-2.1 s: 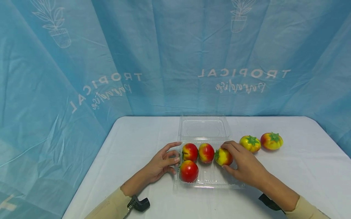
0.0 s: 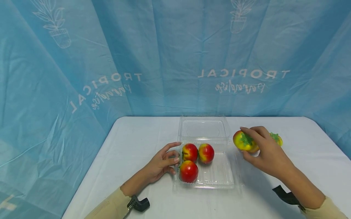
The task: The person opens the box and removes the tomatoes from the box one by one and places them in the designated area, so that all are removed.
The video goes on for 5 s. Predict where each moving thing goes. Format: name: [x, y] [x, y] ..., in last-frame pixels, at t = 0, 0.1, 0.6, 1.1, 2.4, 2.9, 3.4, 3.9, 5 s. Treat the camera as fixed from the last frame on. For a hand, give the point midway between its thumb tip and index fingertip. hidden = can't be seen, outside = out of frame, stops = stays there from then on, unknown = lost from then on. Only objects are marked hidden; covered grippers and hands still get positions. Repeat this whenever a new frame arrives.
red and yellow tomato: [245, 141] [248, 139] [259, 135] [270, 132] [291, 129] [294, 133] [294, 136] [292, 139] [292, 140]
right hand: [237, 141] [240, 140] [252, 136] [261, 133] [285, 130] [288, 133] [287, 136] stops

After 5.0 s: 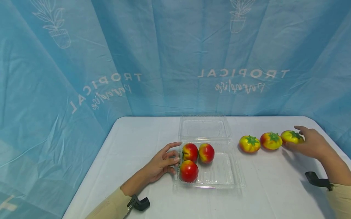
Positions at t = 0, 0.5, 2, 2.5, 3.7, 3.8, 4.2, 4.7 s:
right hand: [286, 137] [281, 131] [236, 138] [222, 145] [205, 153] [204, 154] [203, 154] [201, 155]

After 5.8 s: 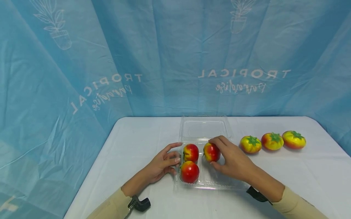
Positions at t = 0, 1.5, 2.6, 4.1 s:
red and yellow tomato: [212, 152] [223, 152] [233, 154] [249, 157]
right hand: [206, 154] [216, 153] [226, 155] [241, 158]

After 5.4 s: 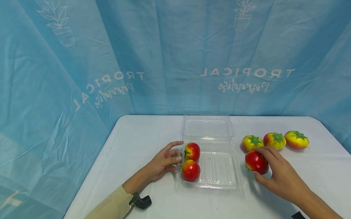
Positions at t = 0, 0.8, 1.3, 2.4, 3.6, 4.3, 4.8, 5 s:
right hand: [249, 163] [250, 166] [250, 167] [244, 163] [222, 166] [210, 169] [202, 170] [199, 170]

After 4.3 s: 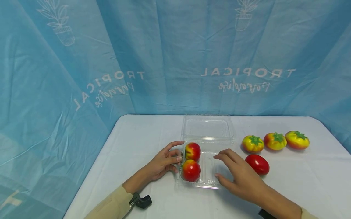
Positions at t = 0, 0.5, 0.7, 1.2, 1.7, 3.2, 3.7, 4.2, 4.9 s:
red and yellow tomato: [191, 170] [191, 170] [191, 170] [191, 170] [191, 170] [193, 171] [195, 169] [200, 168] [206, 169]
right hand: [210, 169] [203, 170] [200, 170] [195, 170] [189, 171] [186, 169] [188, 168] [192, 168] [198, 169]

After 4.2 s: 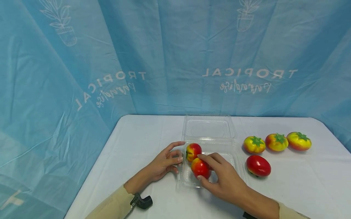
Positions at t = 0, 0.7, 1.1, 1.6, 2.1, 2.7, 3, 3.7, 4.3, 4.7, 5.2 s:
red and yellow tomato: [201, 168] [207, 169] [210, 169] [214, 168] [219, 168] [226, 166] [230, 165] [238, 163] [246, 160] [252, 159] [259, 158]
right hand: [193, 168] [199, 170] [202, 170] [206, 169] [210, 170] [219, 168] [223, 167] [233, 163] [240, 161] [245, 161] [251, 160]

